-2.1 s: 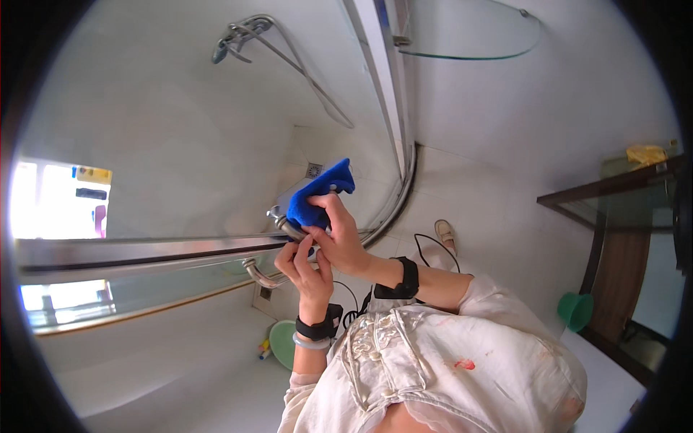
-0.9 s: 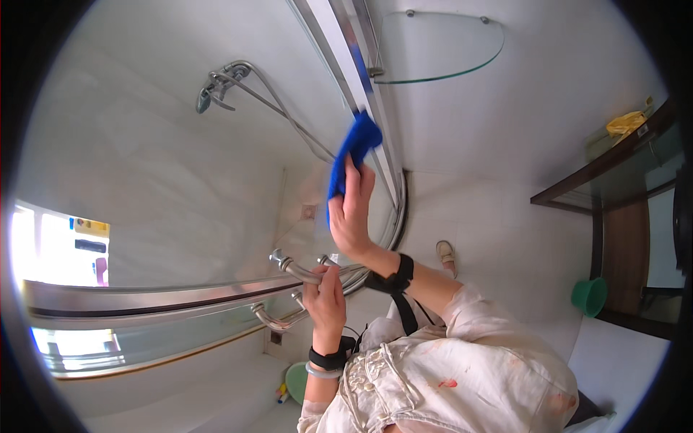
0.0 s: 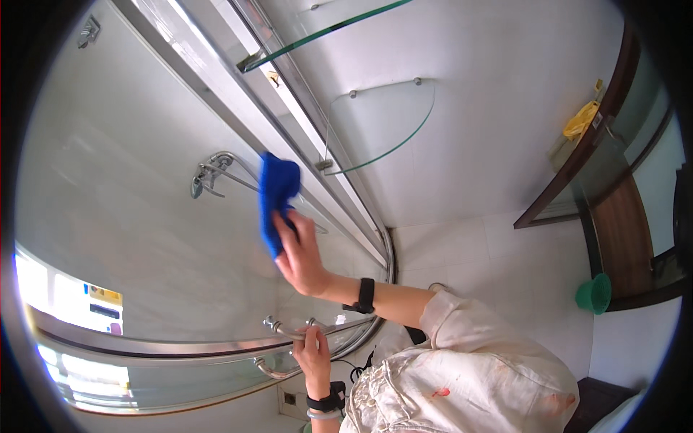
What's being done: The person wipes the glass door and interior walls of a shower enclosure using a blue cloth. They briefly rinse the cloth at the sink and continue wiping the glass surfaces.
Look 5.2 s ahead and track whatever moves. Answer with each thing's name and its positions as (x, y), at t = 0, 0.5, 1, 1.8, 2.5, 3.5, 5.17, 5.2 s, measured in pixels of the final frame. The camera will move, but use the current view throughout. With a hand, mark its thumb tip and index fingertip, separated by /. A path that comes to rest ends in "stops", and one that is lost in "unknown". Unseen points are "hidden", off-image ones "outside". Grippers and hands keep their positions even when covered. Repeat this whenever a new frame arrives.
blue cloth: (277, 195) (324, 213) (299, 139) (293, 286) (249, 167) (330, 230) hidden hidden
curved glass sliding shower door: (184, 216) (191, 202) (167, 187) (164, 272) (124, 247) (37, 228) stops
curved glass sliding shower door: (173, 376) (173, 376) (173, 376) (173, 376) (173, 376) (149, 375) (116, 369) (116, 366)
left hand: (315, 333)/(317, 329) (300, 331)/(293, 327) (296, 334)/(295, 331) (301, 325)/(294, 324) (337, 298)/(322, 299) (276, 367)/(266, 367) (276, 361)/(272, 364) (276, 360)/(272, 363)
right hand: (285, 248)/(281, 212) (324, 208)/(314, 182) (297, 159)/(296, 129) (303, 285)/(278, 292) (268, 165)/(248, 158) (338, 256)/(322, 255) unknown

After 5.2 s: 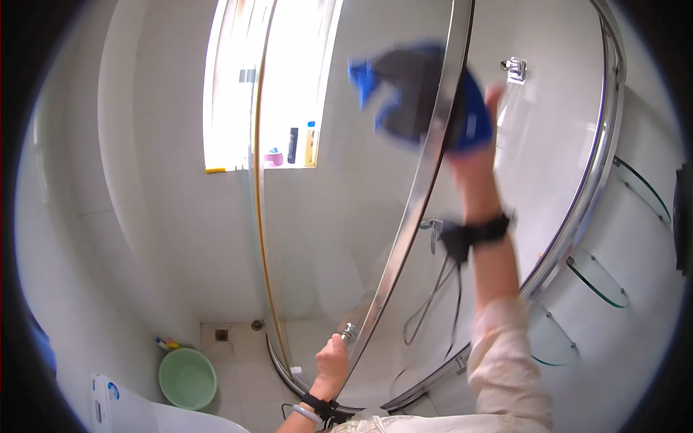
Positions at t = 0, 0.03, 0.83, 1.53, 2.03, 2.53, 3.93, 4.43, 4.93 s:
blue cloth: (420, 97) (424, 64) (429, 94) (350, 153) (419, 69) (451, 47) (349, 106) outside outside
curved glass sliding shower door: (341, 195) (344, 195) (340, 184) (333, 187) (340, 184) (351, 182) (339, 180) (348, 173) (347, 171)
right hand: (505, 88)/(427, 55) (515, 54)/(433, 21) (506, 54)/(440, 37) (367, 173)/(367, 128) (414, 34)/(421, 16) outside (365, 74)/(371, 51) outside outside

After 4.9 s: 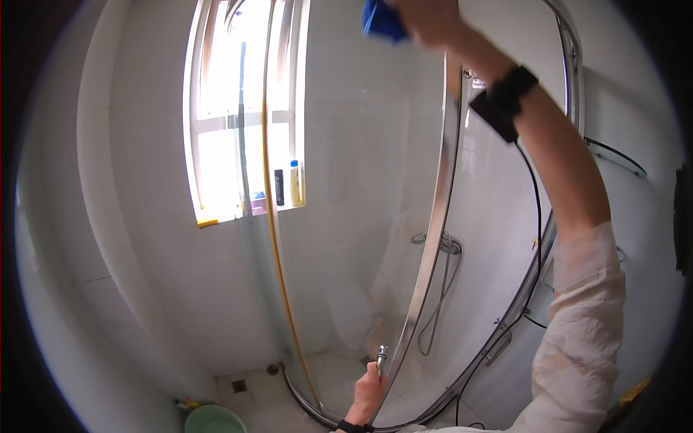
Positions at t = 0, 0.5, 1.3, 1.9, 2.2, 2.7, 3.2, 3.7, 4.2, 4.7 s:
blue cloth: (382, 19) (331, 89) (372, 9) (382, 29) (358, 244) (390, 141) (361, 110) (341, 64) (347, 7) (354, 19)
curved glass sliding shower door: (355, 206) (352, 209) (358, 210) (345, 212) (339, 207) (330, 215) (339, 216) (340, 219) (345, 213) (334, 220)
right hand: (376, 22)/outside (338, 99)/(325, 87) (375, 4)/outside (383, 44)/(376, 14) (370, 272)/(353, 270) (411, 129)/(399, 125) (379, 120)/(348, 108) (358, 56)/(329, 48) (364, 2)/outside (373, 13)/(343, 6)

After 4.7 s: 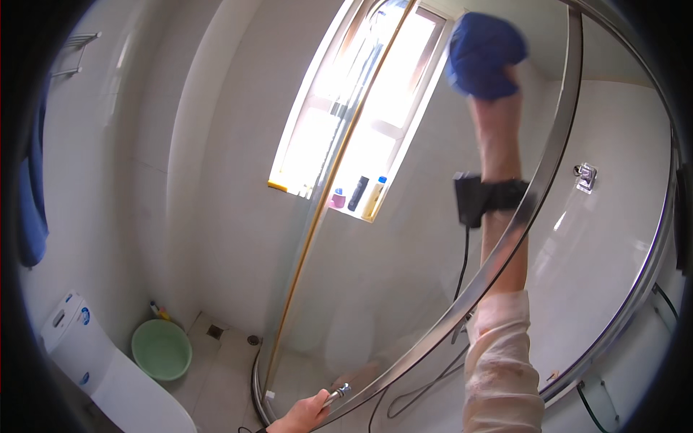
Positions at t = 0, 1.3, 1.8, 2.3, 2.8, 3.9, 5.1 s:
blue cloth: (485, 55) (503, 132) (355, 378) (359, 349) (506, 345) (369, 335) (371, 355)
curved glass sliding shower door: (390, 249) (396, 271) (390, 291) (382, 299) (373, 308) (357, 284) (437, 300)
left hand: (328, 408)/(330, 401) (326, 407)/(325, 399) (330, 407)/(331, 397) (332, 407)/(332, 398) (332, 406)/(331, 396) (329, 397)/(323, 393) outside
right hand: (504, 56)/(477, 37) (523, 165)/(496, 143) (366, 380)/(351, 368) (378, 348)/(364, 344) (489, 364)/(483, 363) (378, 362)/(372, 352) (389, 367)/(381, 351)

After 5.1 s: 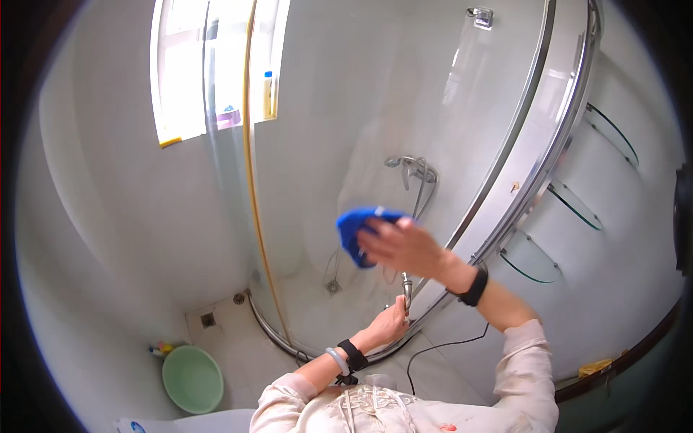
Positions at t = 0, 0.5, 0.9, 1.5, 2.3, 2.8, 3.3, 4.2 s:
blue cloth: (364, 232) (330, 259) (485, 113) (333, 243) (337, 310) (341, 327) (343, 325) (332, 327)
curved glass sliding shower door: (374, 157) (368, 171) (353, 186) (358, 220) stops
left hand: (405, 322)/(403, 307) (403, 322)/(403, 314) (405, 320)/(403, 312) (353, 281)/(354, 275) (334, 298)/(332, 292) (334, 317)/(339, 312) (330, 329)/(329, 312) (310, 301)/(298, 292)
right hand: (385, 233)/(369, 222) (346, 270)/(337, 265) (458, 118)/(472, 94) (338, 270)/(336, 247) (346, 295)/(351, 292) (357, 328)/(358, 318) (360, 333)/(363, 305) (342, 323)/(339, 311)

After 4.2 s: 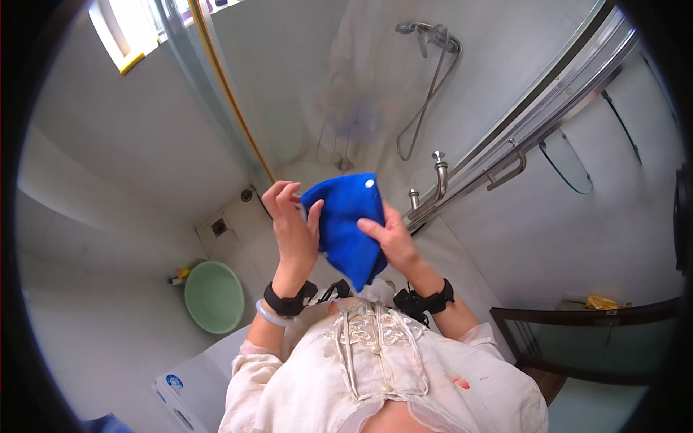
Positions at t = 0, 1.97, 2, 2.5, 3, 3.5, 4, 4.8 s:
blue cloth: (346, 225) outside outside outside (452, 110) (419, 102) (271, 120) (279, 141)
curved glass sliding shower door: (374, 81) (381, 23) (377, 20) outside outside (322, 13) (343, 31) (366, 49)
left hand: (316, 195)/(299, 186) (367, 0)/outside unknown
right hand: (358, 219)/(353, 202) (425, 186)/(420, 184) (426, 186)/(421, 184) (415, 183)/(412, 183) (398, 194)/(396, 194) (401, 198)/(396, 194) (396, 192)/(400, 172) (411, 193)/(411, 181)

